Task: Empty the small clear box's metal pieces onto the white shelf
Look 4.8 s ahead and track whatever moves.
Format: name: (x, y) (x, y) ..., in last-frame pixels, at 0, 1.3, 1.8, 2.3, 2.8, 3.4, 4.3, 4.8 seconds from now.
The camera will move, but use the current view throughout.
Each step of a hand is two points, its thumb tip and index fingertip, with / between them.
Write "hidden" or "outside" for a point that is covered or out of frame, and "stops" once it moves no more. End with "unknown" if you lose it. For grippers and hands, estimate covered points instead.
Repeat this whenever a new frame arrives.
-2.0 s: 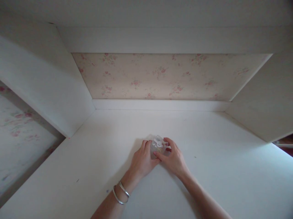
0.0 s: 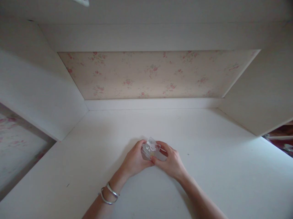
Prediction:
small clear plastic box: (151, 151) (154, 157) (155, 156) (154, 154) (155, 157) (148, 147) (109, 117) (111, 116)
clear plastic lid: (152, 147) (155, 155) (157, 153) (173, 137) (171, 137) (167, 144) (165, 143) (164, 143)
bunch of small colored metal clips: hidden (155, 160) (156, 158) (156, 156) (155, 158) (149, 148) (109, 118) (113, 123)
right hand: (154, 158)/(156, 144) (156, 166)/(153, 146) (156, 163)/(157, 144) (173, 143)/(175, 130) (173, 140)/(178, 136) (165, 148)/(170, 144) (161, 148)/(167, 137) (160, 150)/(167, 136)

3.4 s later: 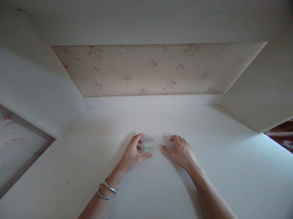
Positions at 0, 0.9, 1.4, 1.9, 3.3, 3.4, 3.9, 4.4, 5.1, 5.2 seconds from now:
small clear plastic box: (148, 144) (108, 114) (110, 113) (107, 112) (151, 147) (151, 146) (153, 154) stops
clear plastic lid: (168, 141) (169, 140) (168, 140) (168, 141) (174, 134) (172, 135) (158, 149) (156, 150) stops
bunch of small colored metal clips: (149, 145) (107, 116) (111, 120) stops
left hand: (152, 154)/(144, 135) (114, 119)/(106, 109) (109, 117)/(109, 106) (114, 115)/(105, 104) (147, 157)/(146, 136) (148, 156)/(147, 137) (151, 147)/(152, 142) (151, 155)/(151, 140) (151, 149)/(151, 142) (152, 150)/(151, 142)
right hand: (166, 146)/(171, 141) (161, 145)/(167, 134) (160, 147)/(167, 134) (163, 146)/(168, 134) (168, 139)/(168, 133) (168, 138)/(166, 134) (170, 152)/(157, 143) (167, 148)/(159, 138) (157, 167)/(155, 142) (156, 167)/(154, 143)

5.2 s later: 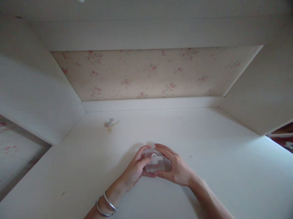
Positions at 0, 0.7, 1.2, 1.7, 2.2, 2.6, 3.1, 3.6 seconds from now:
small clear plastic box: (154, 163) (152, 161) (152, 161) (150, 157) (152, 158) (203, 138) (212, 141) (221, 144)
clear plastic lid: (155, 160) (153, 158) (153, 158) (151, 154) (152, 155) (203, 135) (212, 138) (221, 142)
left hand: (152, 156)/(151, 147) (150, 154)/(148, 146) (152, 156)/(148, 148) (148, 150)/(146, 145) (144, 147)/(148, 143) (147, 149)/(151, 150) (152, 154)/(155, 157) (154, 156)/(153, 163)
right hand: (157, 175)/(155, 148) (155, 173)/(153, 148) (161, 151)/(157, 142) (158, 155)/(154, 144) (161, 154)/(157, 145) (208, 137)/(208, 135) unknown

